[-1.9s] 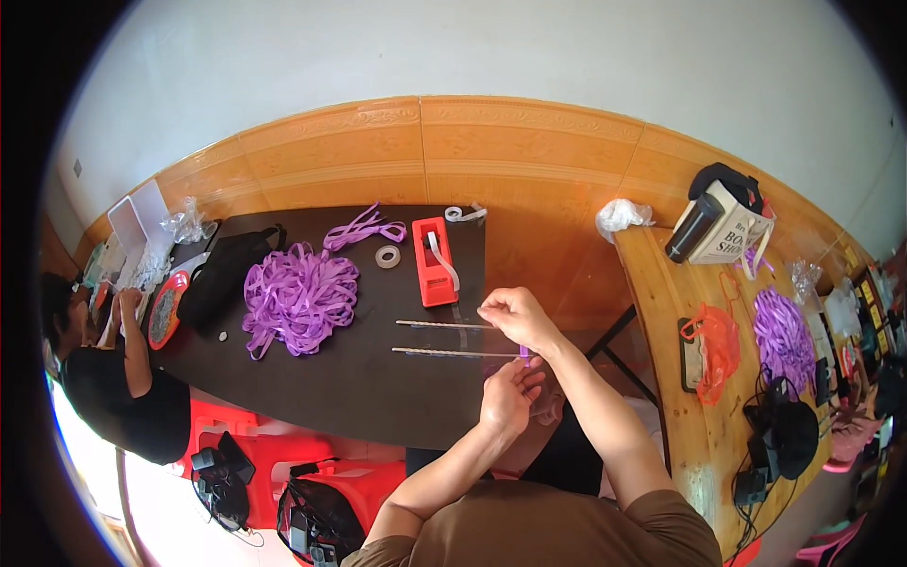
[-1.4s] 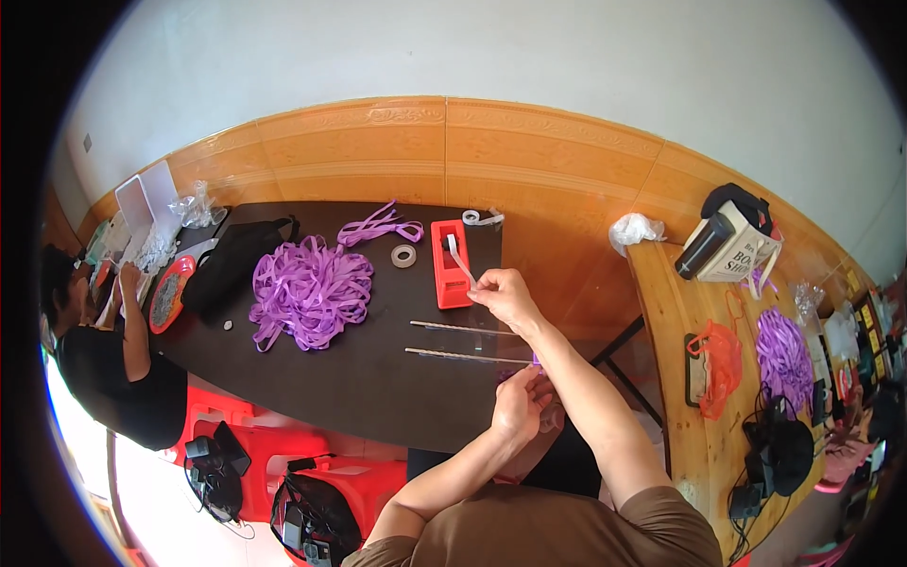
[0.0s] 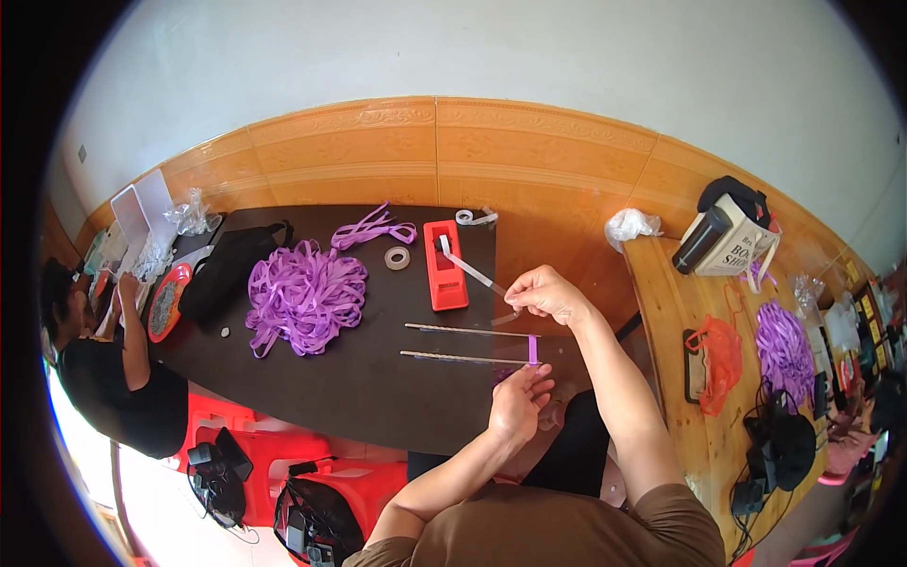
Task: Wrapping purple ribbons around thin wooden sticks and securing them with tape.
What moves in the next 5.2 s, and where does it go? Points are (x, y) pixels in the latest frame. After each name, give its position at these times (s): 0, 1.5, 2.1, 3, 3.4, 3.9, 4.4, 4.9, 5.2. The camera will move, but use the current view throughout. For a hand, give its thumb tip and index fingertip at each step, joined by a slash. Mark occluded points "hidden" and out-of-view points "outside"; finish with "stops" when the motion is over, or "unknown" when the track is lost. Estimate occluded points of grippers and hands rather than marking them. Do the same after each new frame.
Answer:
left hand: (526, 369)/(538, 366) (533, 368)/(544, 367) (534, 368)/(542, 368) (533, 369)/(543, 368) (526, 370)/(542, 368) (523, 370)/(542, 366) (521, 370)/(543, 365) (516, 366)/(538, 364) (508, 357)/(533, 361)
right hand: (511, 301)/(511, 301) (458, 280)/(455, 264) (456, 283)/(456, 260) (498, 281)/(498, 279) (463, 303)/(464, 304) (457, 291)/(462, 299) (459, 291)/(465, 301) (530, 326)/(541, 332) (536, 345)/(548, 351)

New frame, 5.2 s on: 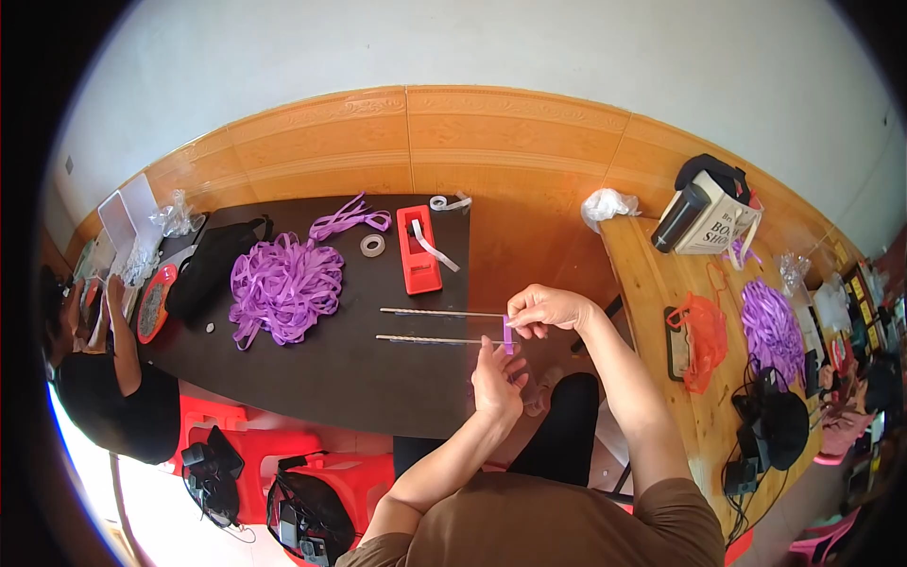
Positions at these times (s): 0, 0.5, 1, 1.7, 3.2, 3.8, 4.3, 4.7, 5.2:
left hand: (483, 338)/(510, 343) (476, 335)/(500, 347) (485, 330)/(499, 350) (486, 331)/(499, 336) (497, 330)/(499, 339) (505, 340)/(506, 344) stops
right hand: (511, 325)/(524, 331) (502, 325)/(517, 332) (504, 315)/(522, 331) (492, 306)/(518, 331) (513, 331)/(513, 335) (507, 330)/(497, 331) (501, 326)/(489, 316) (520, 317)/(510, 323) (515, 318)/(505, 326)

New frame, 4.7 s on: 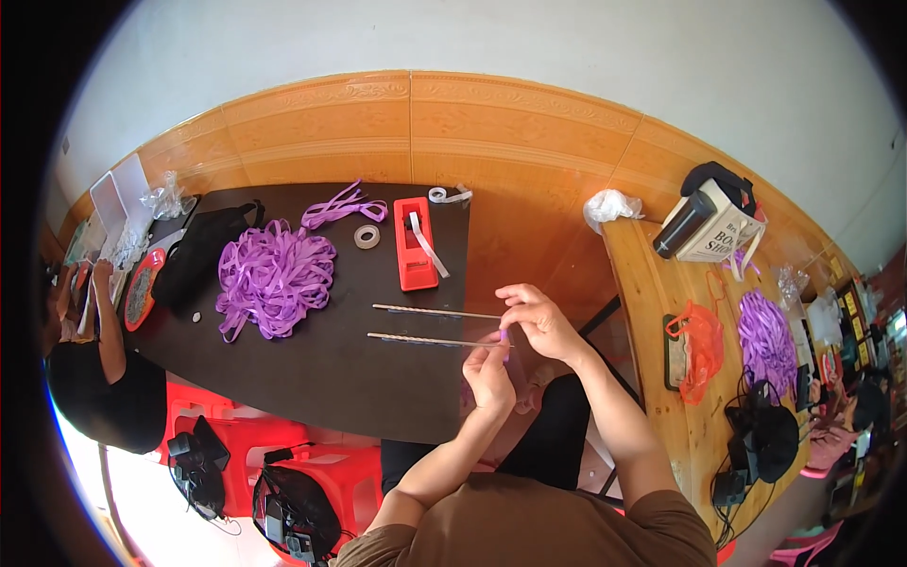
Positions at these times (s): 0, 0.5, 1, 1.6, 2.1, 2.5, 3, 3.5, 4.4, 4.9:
small purple ribbon piece: (505, 337) (507, 337) (507, 338) (505, 336) (506, 339) (505, 338) (506, 339) (502, 332) (540, 336) hidden
left hand: (504, 343)/(503, 338) (505, 342)/(506, 335) (506, 340)/(504, 337) (506, 340)/(506, 337) (507, 341)/(506, 342) (506, 340)/(506, 341) (503, 341)/(506, 339) (502, 342)/(503, 338) (532, 471)/(547, 463) (393, 231)/(388, 221)
right hand: (519, 319)/(508, 325) (513, 319)/(503, 327) (511, 327)/(499, 331) (504, 325)/(499, 328) (502, 332)/(505, 335) (500, 333)/(507, 333) (513, 333)/(507, 335) (498, 327)/(495, 301) (536, 321)/(539, 310) (541, 320)/(546, 316)

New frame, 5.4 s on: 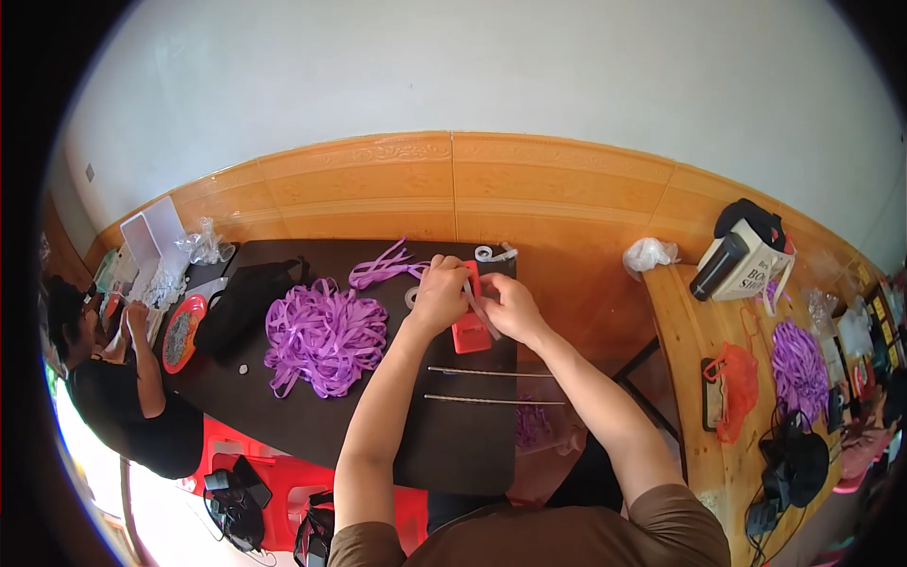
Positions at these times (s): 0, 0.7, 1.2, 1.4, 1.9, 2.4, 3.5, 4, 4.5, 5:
nearly empty white tape roll: (468, 288) (466, 284) (466, 285) (467, 284) (469, 286) (464, 294) (490, 219) (496, 199) (492, 248) (480, 252)
black tape dispenser spool: hidden hidden hidden hidden hidden (454, 264) (450, 257) (462, 269) (431, 239) (422, 251)
left hand: (457, 290)/(470, 272) (458, 289)/(459, 280) (458, 290)/(456, 279) (460, 290)/(454, 279) (457, 295)/(455, 283) (458, 277)/(449, 263) (457, 266)/(452, 260) (463, 279)/(456, 264) (436, 247)/(434, 242) (426, 260)/(424, 253)
right hand: (478, 299)/(482, 280) (474, 298)/(484, 295) (480, 293)/(485, 292) (480, 292)/(487, 292) (480, 297)/(485, 298) (477, 292)/(482, 291) (485, 225)/(488, 212) (495, 214)/(498, 181) (490, 250)/(488, 232) (488, 253)/(484, 251)

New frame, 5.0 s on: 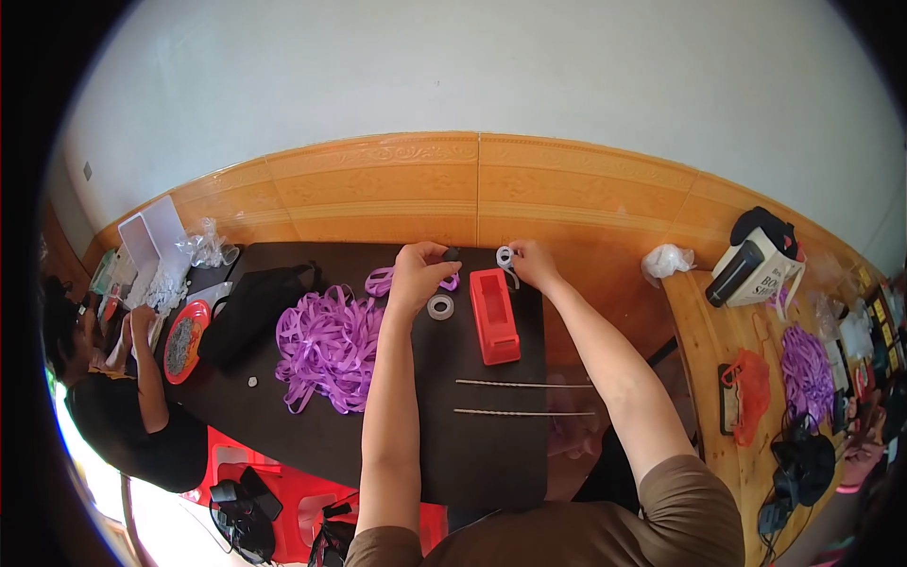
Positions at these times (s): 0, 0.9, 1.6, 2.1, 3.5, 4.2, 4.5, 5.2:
full white tape roll: (441, 306) (441, 306) (441, 306) (441, 306) (452, 417) (555, 433) (570, 433) (577, 433)
black tape dispenser spool: (451, 255) (494, 274) (478, 280) (451, 373) (454, 364) stops
left hand: (456, 265)/(453, 257) (491, 286)/(486, 268) (462, 292)/(462, 276) (439, 382)/(434, 365) (417, 414)/(456, 400) (534, 445)/(549, 432) (558, 452)/(569, 442) (566, 445)/(578, 428)
right hand: (513, 257)/(509, 255) (636, 326)/(630, 323) (707, 457)/(705, 452) (685, 452)/(684, 447) (523, 443)/(516, 429) (564, 429)/(560, 414) (575, 432)/(572, 414) (592, 431)/(594, 422)

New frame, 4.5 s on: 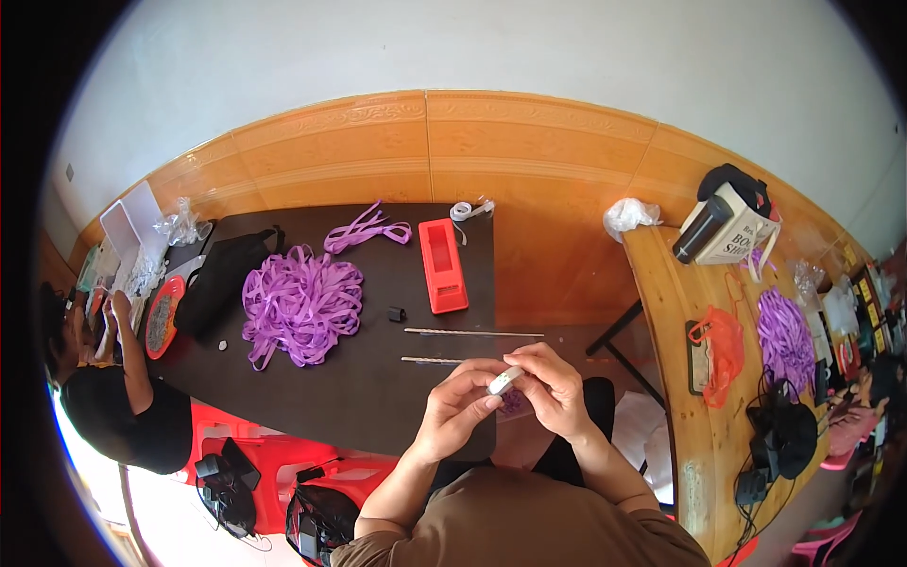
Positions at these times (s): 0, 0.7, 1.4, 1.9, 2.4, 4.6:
left hand: (496, 399)/(506, 389) (506, 393)/(516, 375) (499, 389)/(509, 370) (498, 388)/(508, 368) (498, 388)/(507, 368) (500, 402)/(507, 387)
right hand: (515, 379)/(509, 359) (532, 378)/(531, 368) (521, 388)/(528, 379) (520, 399)/(513, 390) (516, 400)/(515, 393) (525, 390)/(515, 374)

